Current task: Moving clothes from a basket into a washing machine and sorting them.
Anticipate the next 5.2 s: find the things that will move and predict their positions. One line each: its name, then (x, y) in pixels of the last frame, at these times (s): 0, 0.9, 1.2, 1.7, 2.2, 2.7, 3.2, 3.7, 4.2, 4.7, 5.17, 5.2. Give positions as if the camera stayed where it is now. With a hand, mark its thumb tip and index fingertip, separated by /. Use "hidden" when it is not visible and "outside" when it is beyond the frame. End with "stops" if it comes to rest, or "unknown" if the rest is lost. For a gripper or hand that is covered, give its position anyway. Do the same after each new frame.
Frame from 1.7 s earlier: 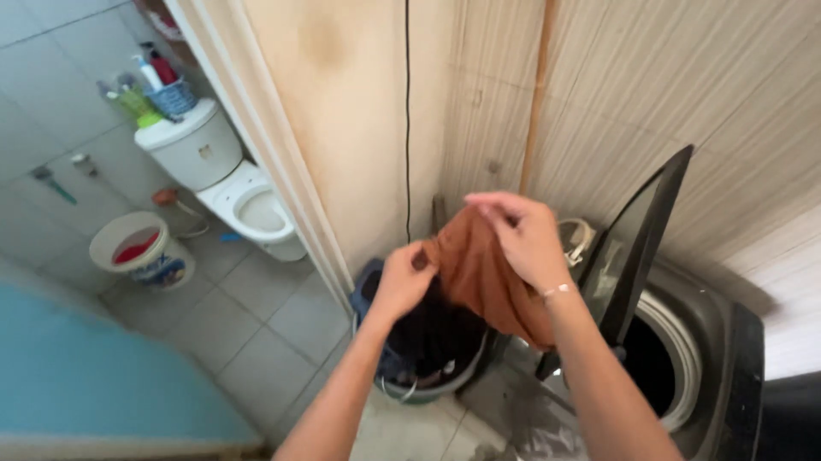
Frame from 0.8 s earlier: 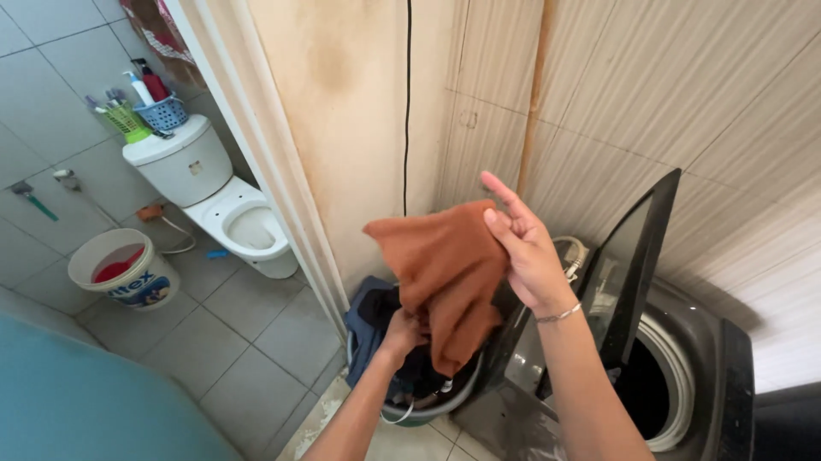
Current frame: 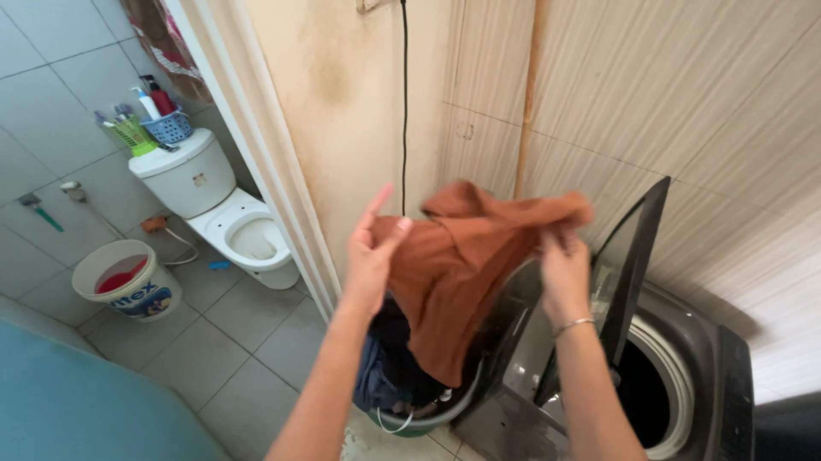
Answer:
rust-orange garment: (459, 262) (445, 238) (429, 257) (431, 271) (436, 281) (460, 224) (435, 313) (449, 304) (437, 278) (433, 264) (448, 287) (450, 290)
left hand: (413, 229)/(396, 190) (432, 210)/(397, 142) (392, 202)/(351, 147) (320, 190)/(301, 166) (429, 197)/(394, 151) (464, 278)/(438, 247) (446, 267)/(439, 187) (449, 262)/(437, 187) (478, 293)/(458, 249) (424, 276)/(421, 262) (438, 258)/(460, 229) (444, 257)/(464, 229)
right hand: (536, 227)/(527, 222) (460, 224)/(458, 188) (462, 237)/(468, 219) (560, 181)/(559, 181) (451, 216)/(452, 177) (508, 170)/(485, 143) (471, 277)/(477, 205) (459, 276)/(457, 242) (428, 256)/(426, 211) (468, 265)/(470, 212) (482, 316)/(490, 295) (484, 308)/(495, 278)

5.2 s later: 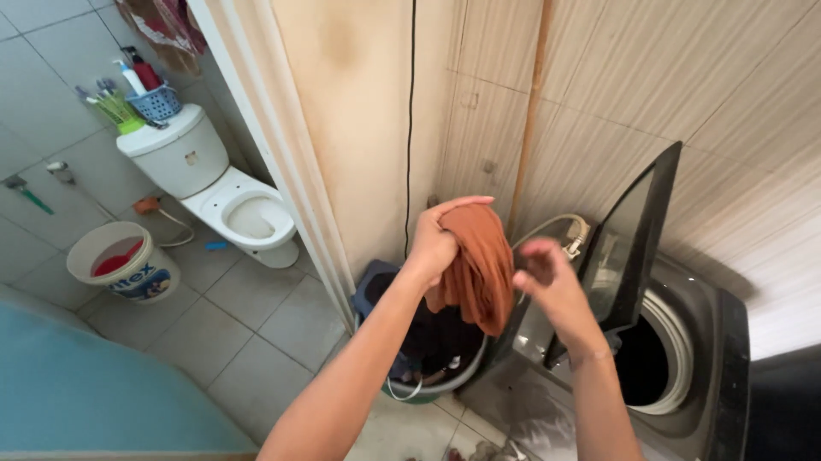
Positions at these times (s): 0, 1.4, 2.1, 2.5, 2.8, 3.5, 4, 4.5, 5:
rust-orange garment: (477, 262) (472, 195) (483, 207) (489, 210) (495, 204) (473, 233) (469, 246) (463, 249) (447, 231)
left hand: (470, 230)/(491, 201) (503, 183)/(479, 172) (521, 193)/(492, 187) (528, 198)/(498, 190) (540, 195)/(504, 185) (472, 207)/(440, 185) (472, 237)/(462, 206) (472, 265)/(466, 227) (411, 243)/(407, 229)
right hand: (511, 279)/(520, 250) (449, 225)/(460, 211) (467, 221)/(480, 208) (466, 229)/(483, 213) (485, 215)/(492, 201) (512, 244)/(506, 216) (478, 227)/(485, 189) (482, 217)/(484, 199) (470, 228)/(489, 194)

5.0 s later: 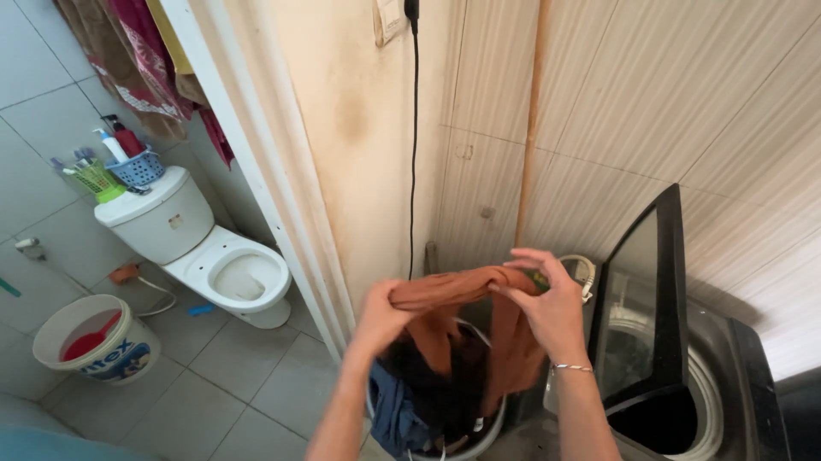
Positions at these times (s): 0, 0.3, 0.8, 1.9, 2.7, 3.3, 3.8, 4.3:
rust-orange garment: (468, 295) (450, 307) (460, 338) (511, 295) (456, 284) (436, 291) (444, 289) (454, 271)
left hand: (430, 309)/(422, 292) (441, 302)/(440, 289) (461, 354)/(439, 285) (522, 299)/(498, 282) (417, 261)/(423, 252) (414, 268)/(420, 257) (467, 284)/(449, 250) (480, 268)/(449, 250)
right hand: (495, 291)/(512, 255) (445, 323)/(447, 269) (484, 301)/(471, 279) (505, 277)/(492, 258) (500, 327)/(483, 284) (459, 315)/(438, 301) (423, 337)/(425, 305) (448, 314)/(462, 280)

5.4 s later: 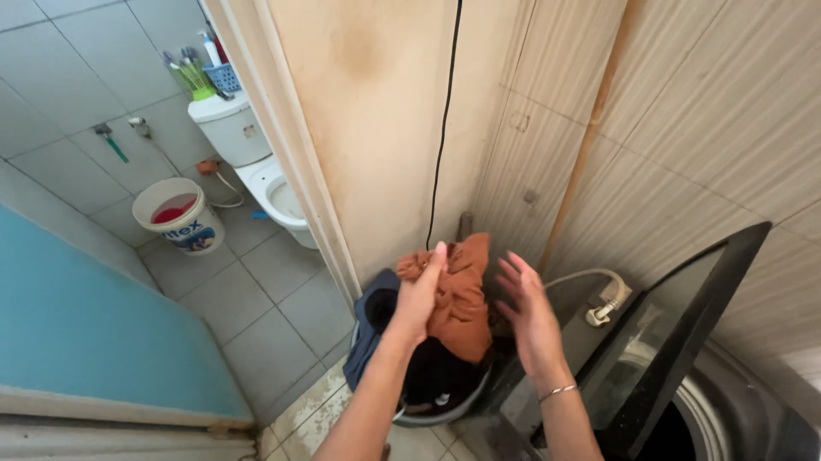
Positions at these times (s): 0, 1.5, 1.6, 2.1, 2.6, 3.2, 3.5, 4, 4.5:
rust-orange garment: (457, 295) (436, 322) (438, 323) (467, 307) (416, 352) (410, 354) (408, 354) stops
black garment: (434, 361) (399, 317) (399, 322) (417, 303) (391, 275) (394, 282) (380, 273) (417, 278) (406, 288)
left hand: (439, 252)/(443, 269) (382, 329)/(386, 318) (373, 325)/(377, 317) (351, 331)/(355, 328) (378, 266)/(406, 262) (351, 230)/(375, 211) (380, 234)/(416, 236) (359, 243)/(393, 245) (398, 266)/(438, 278)
right hand: (510, 292)/(511, 257) (404, 350)/(426, 327) (418, 345)/(429, 332) (468, 312)/(480, 297) (492, 318)/(470, 307) (525, 349)/(515, 335) (445, 336)/(454, 288) (456, 322)/(476, 297) (438, 321)/(512, 277)

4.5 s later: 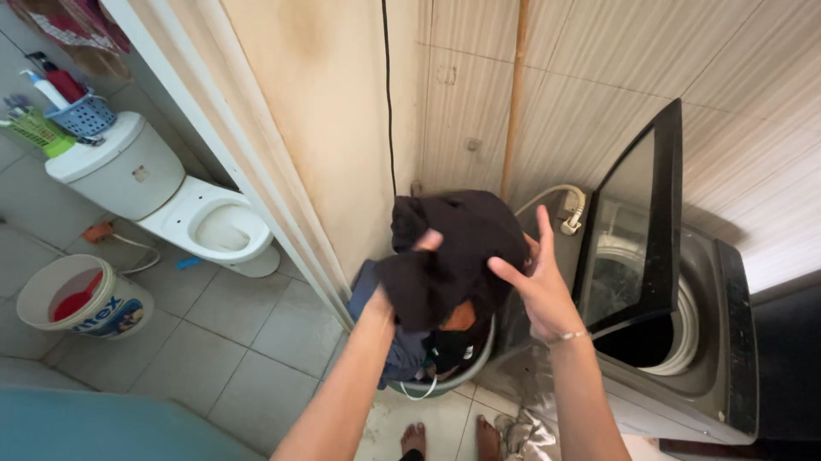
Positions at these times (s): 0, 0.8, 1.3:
rust-orange garment: (458, 315) (499, 338) (522, 338)
black garment: (454, 250) (492, 253) (550, 242)
left hand: (419, 239)/(453, 238) (417, 226)/(448, 225) (502, 221)/(534, 205)
right hand: (488, 269)/(529, 208) (528, 260)/(534, 236) (652, 232)/(614, 215)

